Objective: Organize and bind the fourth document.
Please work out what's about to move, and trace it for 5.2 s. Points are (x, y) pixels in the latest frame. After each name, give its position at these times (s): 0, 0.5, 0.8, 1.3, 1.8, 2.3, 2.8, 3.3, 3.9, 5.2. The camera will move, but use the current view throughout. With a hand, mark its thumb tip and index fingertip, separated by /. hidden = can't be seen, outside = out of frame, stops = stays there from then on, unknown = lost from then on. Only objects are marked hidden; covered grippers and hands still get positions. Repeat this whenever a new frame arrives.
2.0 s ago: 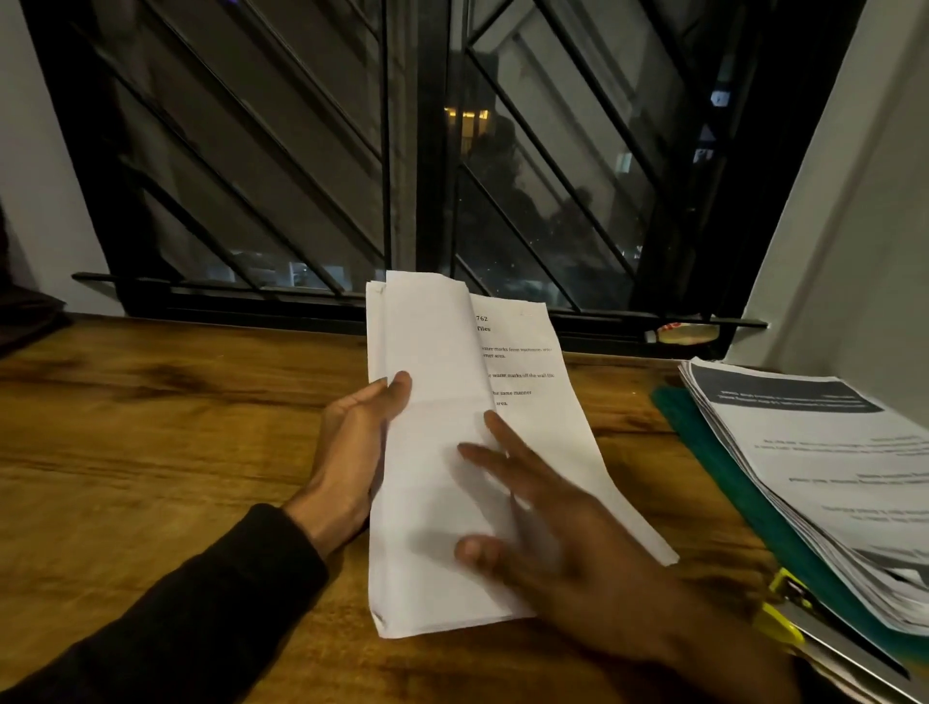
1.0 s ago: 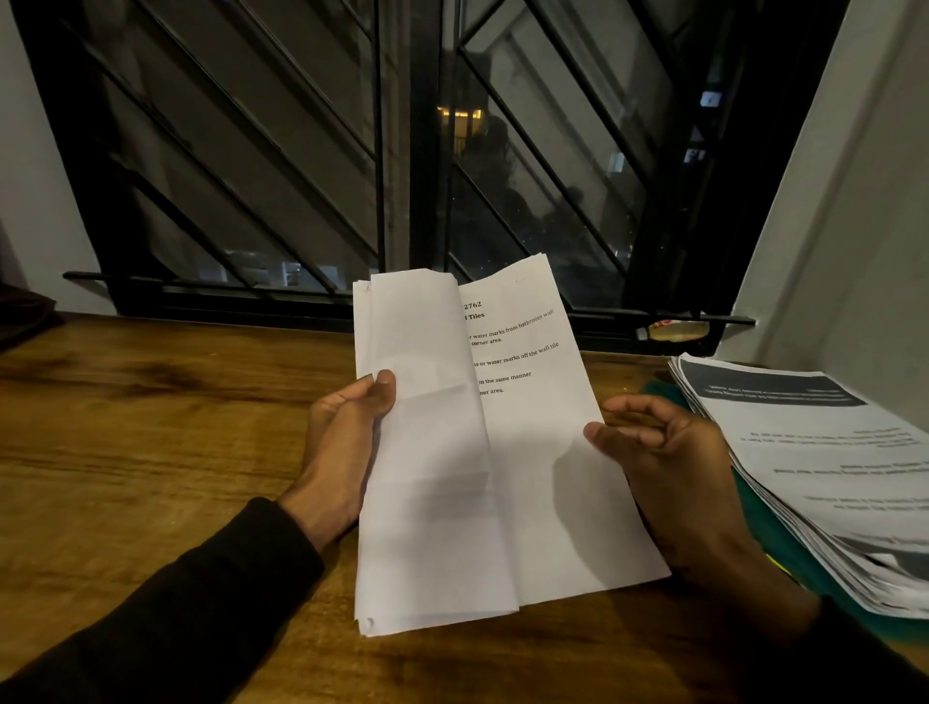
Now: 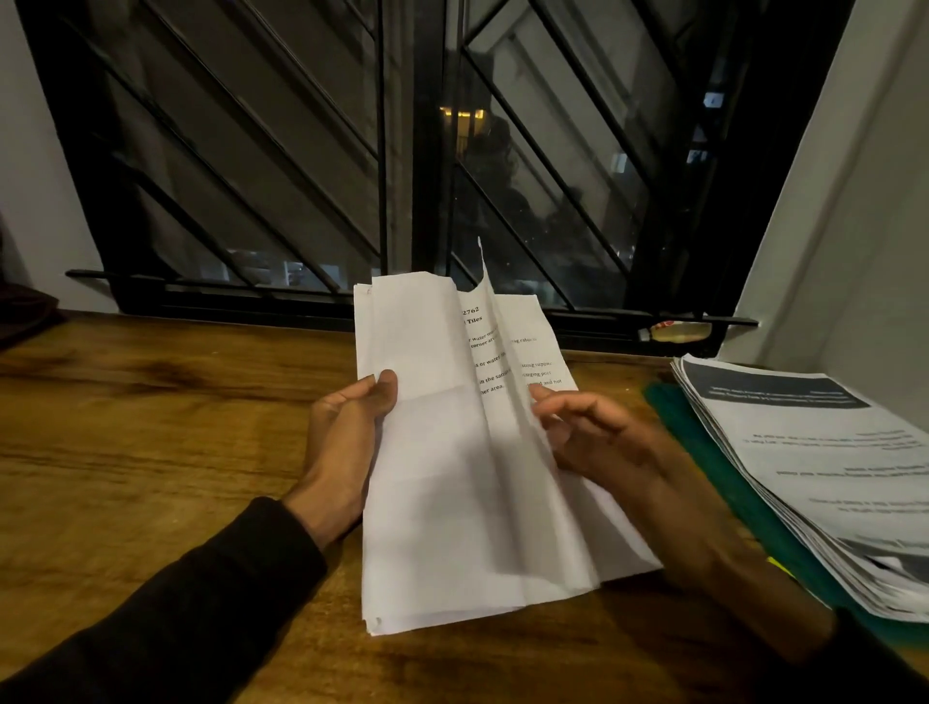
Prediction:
right hand: (554, 430)/(530, 421) (520, 453)/(511, 402) (591, 431)/(599, 414) (592, 423)/(602, 419) (588, 413)/(598, 426) (453, 569)/(432, 482) (594, 438)/(597, 417) (597, 429)/(602, 412) (596, 428)/(601, 432) (598, 427)/(605, 410)

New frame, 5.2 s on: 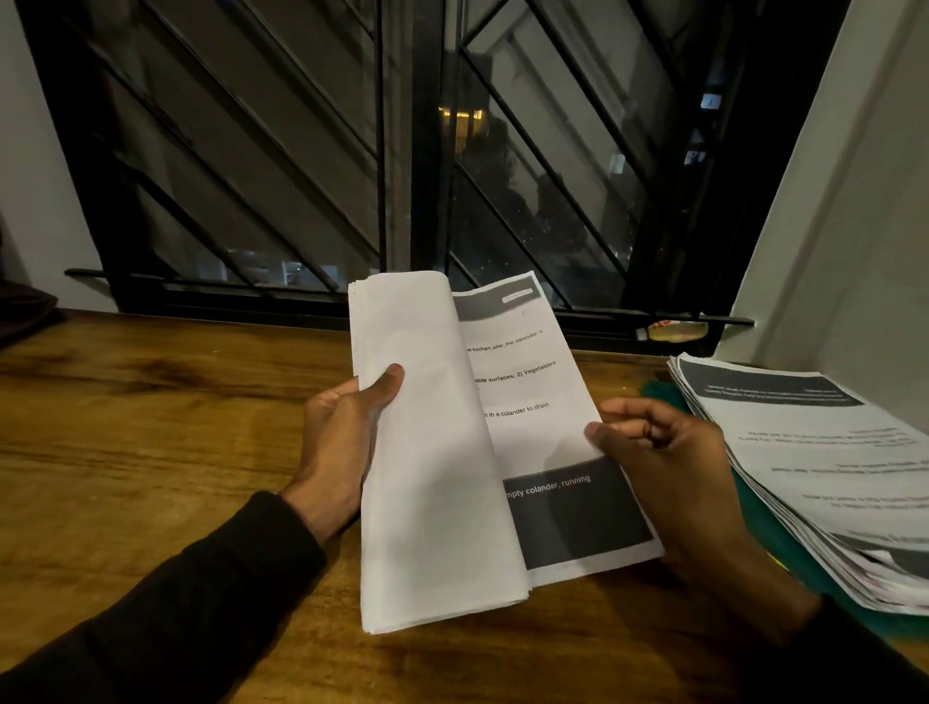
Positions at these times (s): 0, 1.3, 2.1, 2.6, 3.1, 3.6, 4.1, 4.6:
white blinkit-cover document: (483, 443) (476, 424) (484, 442) (484, 441) (469, 422) (467, 433) (513, 390) (529, 309)
left hand: (402, 374)/(410, 373) (397, 356)/(418, 370) (403, 370)/(411, 374) (402, 370)/(412, 374) (407, 368)/(411, 385) (365, 338)/(407, 359) (432, 337)/(453, 313) (449, 369)/(471, 349)
right hand: (595, 424)/(601, 408) (453, 562)/(438, 522) (591, 423)/(596, 406) (574, 413)/(584, 429) (484, 509)/(448, 447) (510, 458)/(489, 416) (592, 356)/(585, 360) (593, 411)/(590, 416)

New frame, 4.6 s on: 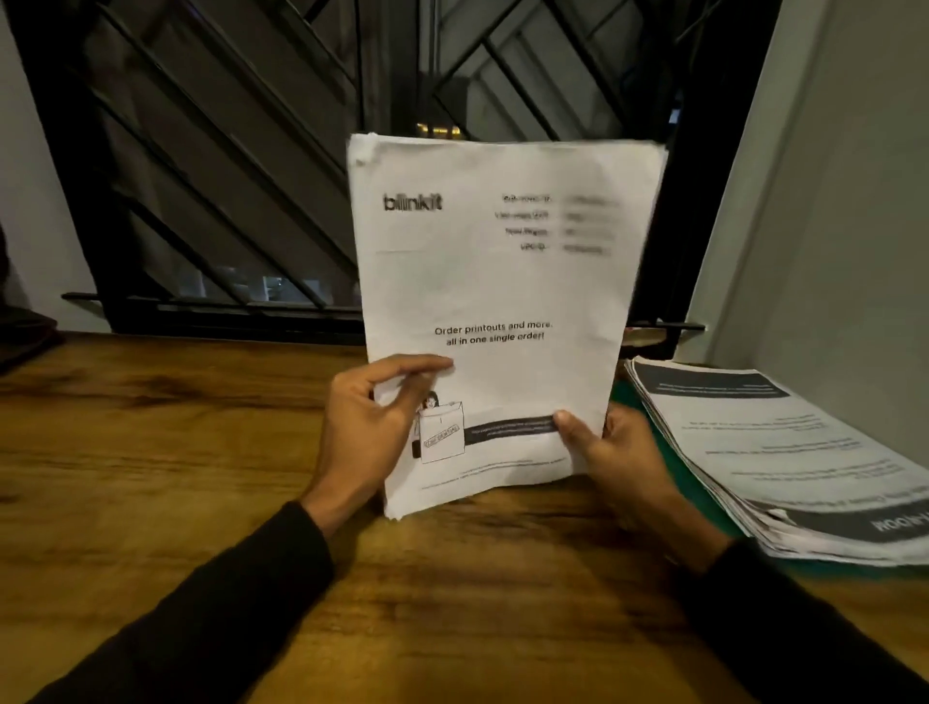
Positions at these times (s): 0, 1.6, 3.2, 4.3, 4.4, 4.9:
white blinkit-cover document: (493, 322) (498, 435) (495, 440) (513, 458) stops
metal stapler with yellow tips: (729, 567) (729, 567) (546, 563) (486, 552) stops
left hand: (428, 374)/(446, 357) (393, 446)/(400, 407) (425, 485)/(447, 450) (457, 525)/(476, 467) (457, 525)/(478, 470) (429, 440)/(468, 461)
right hand: (550, 406)/(549, 411) (600, 423)/(617, 426) (569, 590)/(538, 567) (459, 493)/(451, 491) (459, 494)/(448, 496) (462, 493)/(450, 502)

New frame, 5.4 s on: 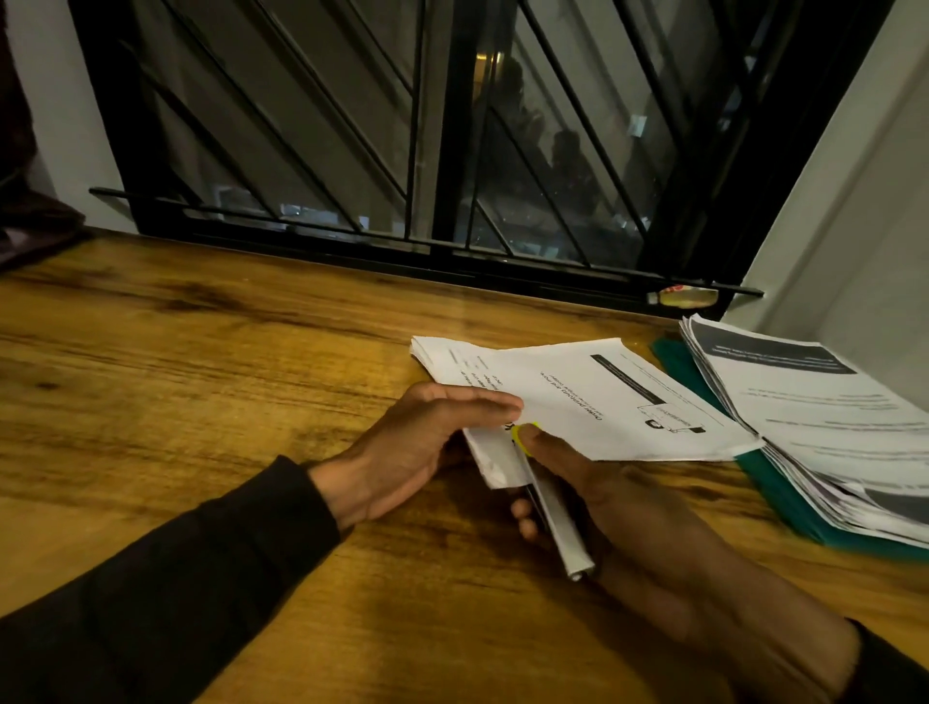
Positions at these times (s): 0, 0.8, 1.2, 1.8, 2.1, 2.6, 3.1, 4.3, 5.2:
white blinkit-cover document: (576, 401) (603, 276) (608, 260) (616, 297) (715, 376) outside (894, 439) (865, 442) (902, 440)
stack of dark-banded printed documents: (816, 421) (816, 421) (816, 421) (816, 421) (816, 421) (816, 421) (816, 421) outside outside
metal stapler with yellow tips: (552, 505) (667, 543) stops
left hand: (518, 412)/(528, 405) (543, 36)/outside (523, 220)/(528, 208) (470, 279)/(483, 286) (591, 250)/(589, 271) (858, 386)/(843, 360) (894, 550)/(837, 469) (806, 400)/(771, 406) (898, 418)/(808, 407)
right hand: (518, 436)/(500, 469) (725, 239)/(718, 216) (717, 256)/(710, 241) (750, 308)/(741, 286) outside/(890, 347) outside outside outside outside

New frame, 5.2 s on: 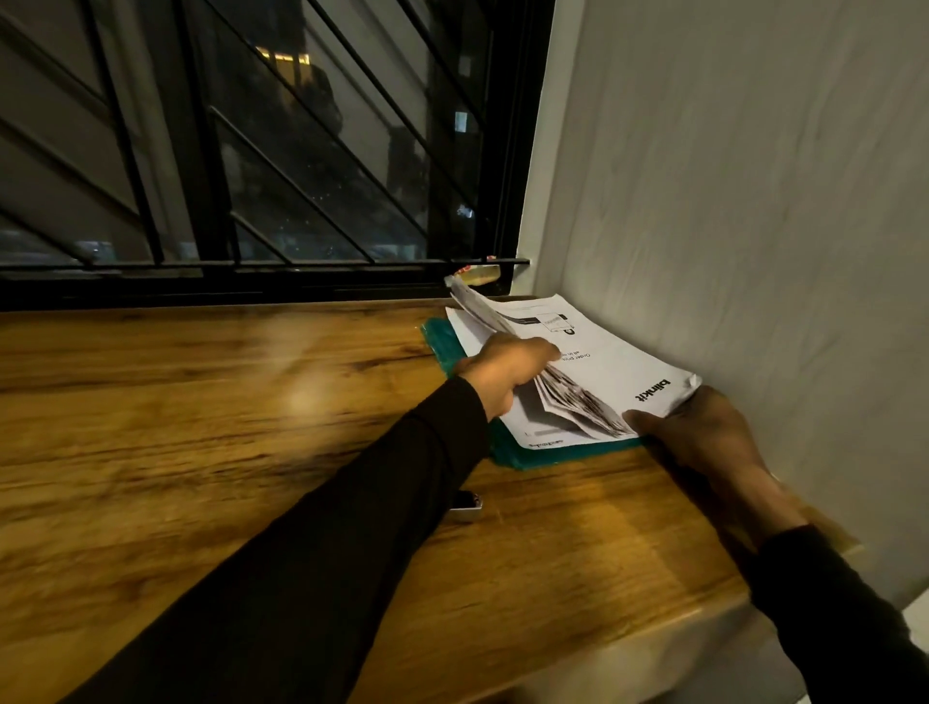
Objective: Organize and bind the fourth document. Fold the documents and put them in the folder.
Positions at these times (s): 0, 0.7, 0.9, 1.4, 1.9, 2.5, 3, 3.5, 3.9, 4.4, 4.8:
white blinkit-cover document: (588, 360) (571, 356) (527, 304) (191, 275) outside outside outside outside (21, 416) (19, 424) outside
stack of dark-banded printed documents: (559, 406) (555, 410) (522, 380) (207, 374) outside outside (54, 436) (129, 456) (163, 435) (159, 439) outside
metal stapler with yellow tips: (464, 502) (464, 502) (464, 502) (464, 502) (464, 502) (464, 502) (441, 506) (411, 510) (603, 504) (551, 500) (551, 500)
green plastic snap folder: (508, 443) (508, 443) (508, 443) (508, 443) (508, 443) (508, 443) (508, 443) (508, 443) (508, 443) (474, 354) (363, 433)
left hand: (572, 345)/(533, 350) (520, 361)/(491, 302) (484, 326)/(481, 255) (211, 281)/(202, 237) (10, 307)/(43, 312) outside (30, 403)/(3, 424) (18, 405)/outside (6, 409)/outside outside (29, 380)/(5, 345)
right hand: (623, 413)/(651, 414) (630, 396)/(668, 404) (611, 372)/(599, 403) (384, 299)/(381, 287) (212, 202)/(205, 222) (173, 302)/(182, 293) (173, 392)/(208, 379) (303, 542)/(296, 515) (515, 531)/(493, 494) (433, 409)/(439, 385) (435, 417)/(436, 390)

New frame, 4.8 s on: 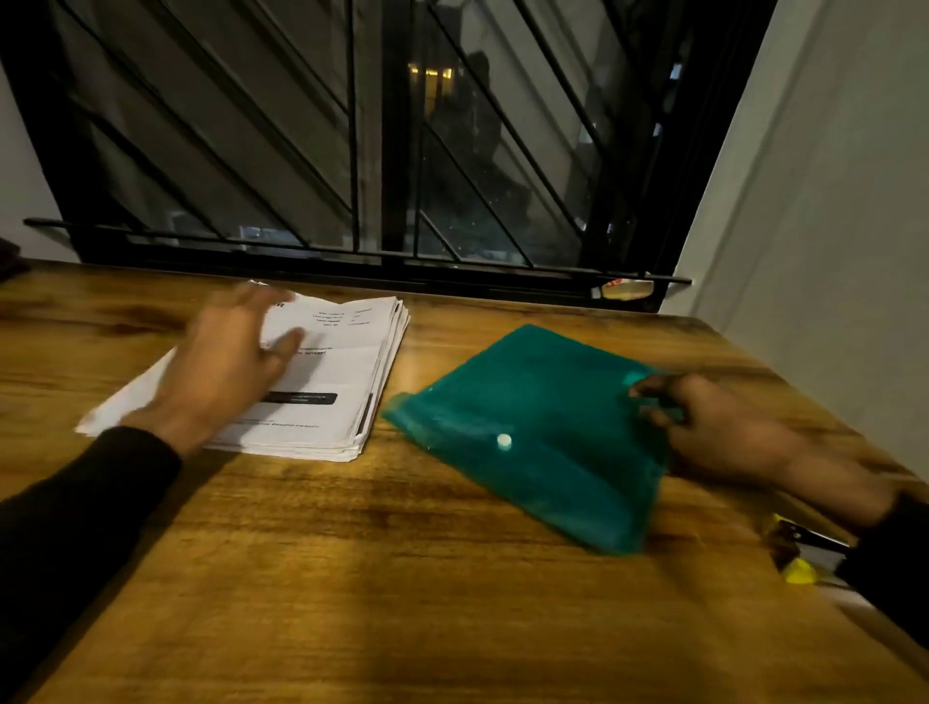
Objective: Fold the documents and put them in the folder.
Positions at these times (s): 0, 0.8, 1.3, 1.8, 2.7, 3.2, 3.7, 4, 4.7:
white blinkit-cover document: (298, 377) (298, 377) (298, 377) (283, 368) (276, 355) (260, 308) (458, 442) (500, 497) (629, 553)
metal stapler with yellow tips: (810, 554) (810, 554) (810, 554) (810, 554) (810, 554) (810, 554) (810, 554) (816, 540) (750, 438)
green plastic snap folder: (540, 428) (491, 373) (502, 374) (483, 349) (492, 343) stops
left hand: (300, 335)/(287, 305) (484, 384)/(497, 367) (480, 364)/(491, 349) (288, 309)/(270, 296) (227, 298)/(220, 296) (169, 261)/(169, 260) (443, 301)/(442, 300) (467, 367)/(464, 366) (558, 416)/(581, 388)
right hand: (621, 426)/(617, 400) (473, 410)/(486, 408) (476, 463)/(475, 452) (469, 406)/(481, 370) (320, 452)/(323, 413) (304, 517)/(287, 493) (638, 516)/(607, 428) (760, 549)/(747, 525) (550, 501)/(560, 427)

